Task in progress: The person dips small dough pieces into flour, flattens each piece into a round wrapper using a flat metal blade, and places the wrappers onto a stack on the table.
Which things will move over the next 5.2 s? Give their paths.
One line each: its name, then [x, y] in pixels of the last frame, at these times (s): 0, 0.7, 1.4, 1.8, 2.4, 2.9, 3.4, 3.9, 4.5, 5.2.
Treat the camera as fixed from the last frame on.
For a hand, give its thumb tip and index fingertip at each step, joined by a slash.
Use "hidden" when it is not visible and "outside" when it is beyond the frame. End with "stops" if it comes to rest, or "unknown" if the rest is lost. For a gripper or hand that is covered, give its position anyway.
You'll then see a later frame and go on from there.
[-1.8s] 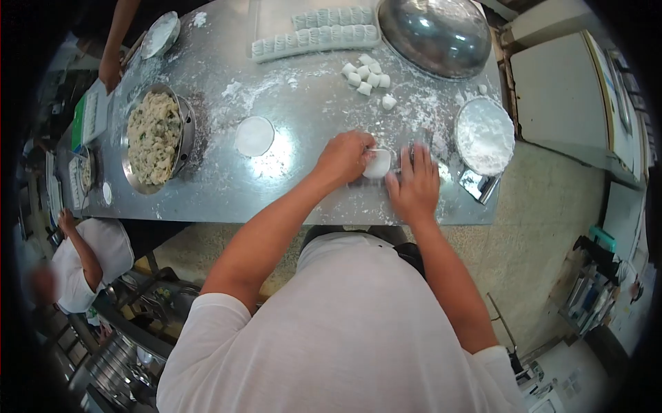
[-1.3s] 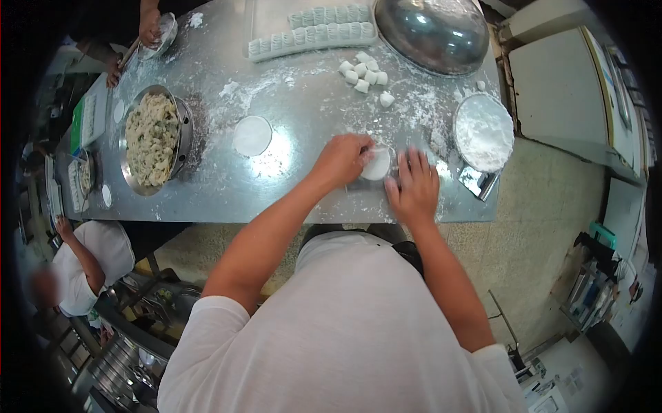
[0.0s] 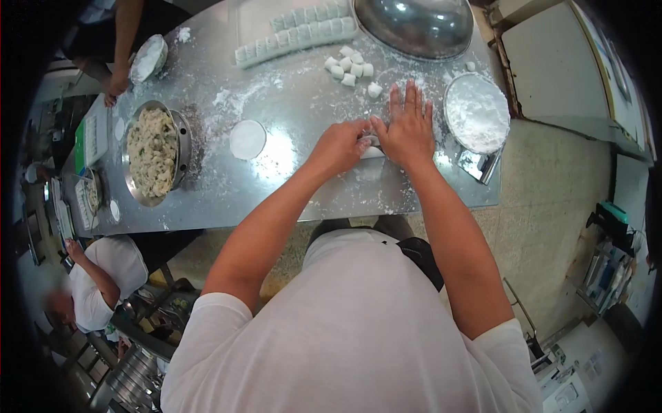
dark wooden rolling pin: [391, 139] [391, 186] [389, 155] [387, 176] stops
round white dough wrapper: [369, 148] [366, 162] [363, 154] [361, 162] [263, 138] [249, 137] stops
white dough piece: [349, 80] [349, 80] [349, 80] [349, 80] [349, 80] [349, 80] [347, 80] [473, 113] [477, 118] [347, 140]
left hand: [365, 138]/[367, 123] [358, 145]/[359, 138] [358, 143]/[356, 136] [353, 152]/[354, 143] [251, 132]/[250, 126] [251, 122]/[237, 110] [356, 82]/[349, 68] [459, 118]/[459, 116] [467, 127]/[475, 122] [347, 144]/[349, 130]
right hand: [377, 117]/[396, 85] [389, 181]/[402, 151] [379, 137]/[392, 106] [383, 167]/[393, 136] [387, 170]/[394, 144] [387, 170]/[394, 145] [388, 170]/[399, 144] [391, 172]/[400, 149] stops

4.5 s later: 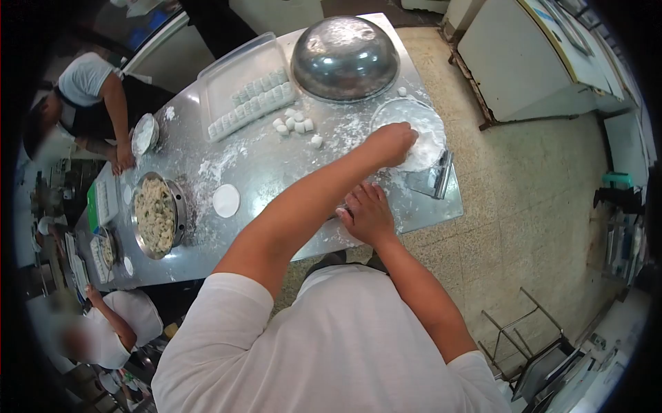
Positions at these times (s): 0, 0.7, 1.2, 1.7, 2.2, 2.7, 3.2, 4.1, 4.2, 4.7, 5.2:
dark wooden rolling pin: [342, 210] [343, 209] [341, 210] [342, 209] [335, 181] [338, 182] [336, 183] [337, 188] stops
white dough piece: [413, 137] [303, 188] [301, 188] [300, 188] [317, 195] stops
left hand: [405, 149]/[412, 142] [302, 192]/[302, 180] [323, 169]/[314, 141] [298, 182]/[295, 166] [314, 181]/[308, 176] [317, 181]/[313, 176] [315, 184]/[311, 182] [313, 194]/[310, 190] [309, 179]/[308, 173] [311, 184]/[311, 174] [312, 185]/[311, 176]
right hand: [342, 209]/[347, 191] [341, 206]/[344, 187] [342, 211]/[345, 192] [342, 207]/[344, 188] [324, 159]/[332, 131] [325, 162]/[336, 132] [321, 162]/[335, 132] [321, 171]/[330, 142] [317, 158]/[329, 127] [321, 164]/[332, 136] [321, 170]/[331, 141]

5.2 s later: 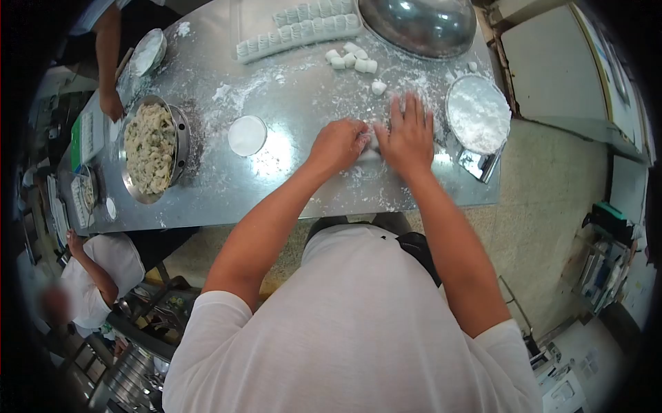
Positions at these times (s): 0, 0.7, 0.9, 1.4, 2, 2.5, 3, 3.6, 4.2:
dark wooden rolling pin: [389, 146] [387, 186] [390, 141] [390, 139] [390, 169] [389, 173] [385, 181] [387, 189] [392, 176]
white dough piece: [369, 150] [369, 166] [369, 148] [370, 147] [369, 155] [367, 157] [363, 161] [361, 166] [303, 154]
left hand: [365, 136]/[364, 125] [357, 154]/[354, 148] [365, 138]/[363, 127] [368, 136]/[366, 125] [363, 140]/[361, 132] [360, 139]/[359, 130] [358, 146]/[358, 136] [349, 156]/[351, 146] [283, 146]/[288, 135]
right hand: [379, 122]/[397, 93] [382, 178]/[394, 147] [379, 121]/[395, 92] [376, 114]/[394, 85] [382, 158]/[395, 129] [383, 166]/[395, 136] [382, 173]/[394, 142] [385, 187]/[397, 155] [392, 174]/[400, 149]

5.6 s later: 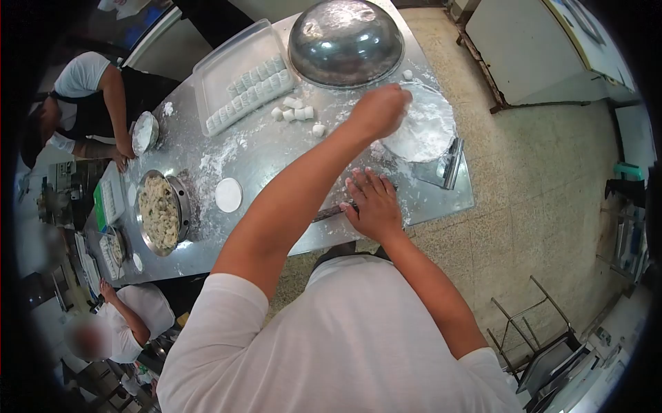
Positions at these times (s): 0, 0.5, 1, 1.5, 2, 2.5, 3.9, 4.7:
dark wooden rolling pin: [353, 205] [352, 205] [350, 205] [349, 203] [349, 203] [351, 203] [346, 189] [350, 210]
white dough piece: [405, 100] [416, 124] [297, 180] [295, 183] [293, 187] [310, 174] [323, 189] [322, 196]
left hand: [404, 104]/[410, 92] [409, 136]/[408, 123] [300, 186]/[299, 171] [319, 155]/[312, 126] [286, 170]/[286, 158] [316, 178]/[319, 168] [318, 189]/[316, 186] [313, 184]/[310, 180]
right hand: [346, 202]/[351, 179] [347, 203]/[352, 182] [347, 199]/[349, 179] [347, 200]/[350, 180] [346, 199]/[349, 178] [349, 201]/[352, 181] [331, 172]/[344, 142] [343, 199]/[352, 169]

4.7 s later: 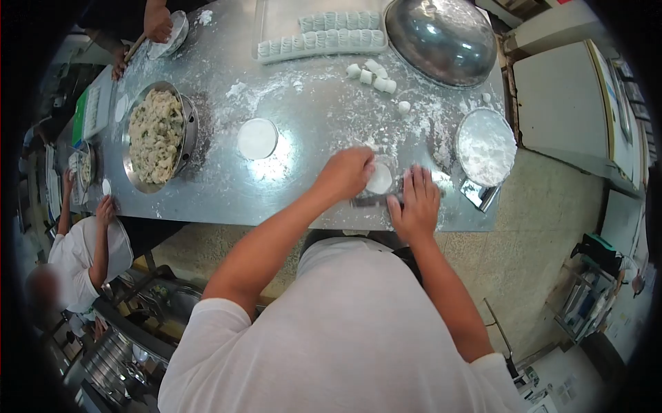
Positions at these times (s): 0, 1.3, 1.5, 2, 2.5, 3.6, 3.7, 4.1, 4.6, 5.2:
dark wooden rolling pin: [394, 200] [399, 164] [393, 210] [391, 212] [391, 209] [396, 184] [399, 169] [391, 189] [391, 188] [393, 195]
white dough piece: [378, 179] [380, 166] [377, 183] [375, 185] [373, 184] [373, 169] [377, 162] [370, 172] [369, 170] [256, 140]
left hand: [371, 162]/[367, 156] [377, 157]/[375, 147] [367, 173]/[366, 165] [363, 176]/[365, 164] [362, 173]/[362, 164] [366, 168]/[366, 157] [376, 156]/[375, 140] [361, 165]/[362, 156] [359, 165]/[360, 154] [247, 135]/[247, 128]
right hand: [391, 187]/[410, 160] [390, 142]/[414, 116] [388, 200]/[406, 173] [388, 208]/[404, 181] [388, 204]/[405, 176] [390, 157]/[411, 130] [391, 130]/[415, 106] [389, 164]/[408, 137] [389, 167]/[407, 141] [394, 191]/[404, 169]

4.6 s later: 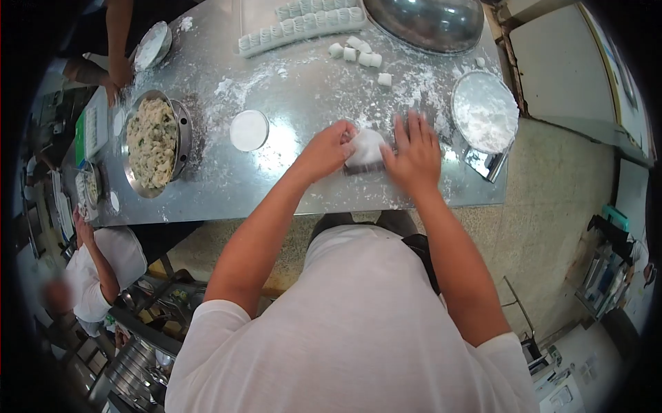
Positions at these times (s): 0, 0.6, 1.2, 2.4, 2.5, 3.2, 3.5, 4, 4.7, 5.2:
white dough piece: [364, 148] [247, 132] stops
white dough piece: [335, 51] [335, 51] [335, 51] [490, 114] [500, 124] [431, 103] [417, 105] [398, 108] [373, 113] [374, 152]
left hand: [353, 143]/[353, 132] [238, 128]/[238, 121] [238, 106]/[229, 99] [471, 117]/[474, 112] [495, 129]/[499, 121] [430, 117]/[434, 101] [360, 136]/[363, 113] [385, 113]/[385, 79] [368, 116]/[371, 112] [369, 147]/[371, 138]
right hand: [385, 143]/[400, 114] [393, 167]/[402, 143] [392, 165]/[402, 141] [397, 168]/[406, 148] [397, 169]/[407, 148] [395, 167]/[404, 147] [396, 167]/[403, 148] [394, 164]/[402, 144] [394, 166]/[401, 147] [389, 148]/[407, 120]

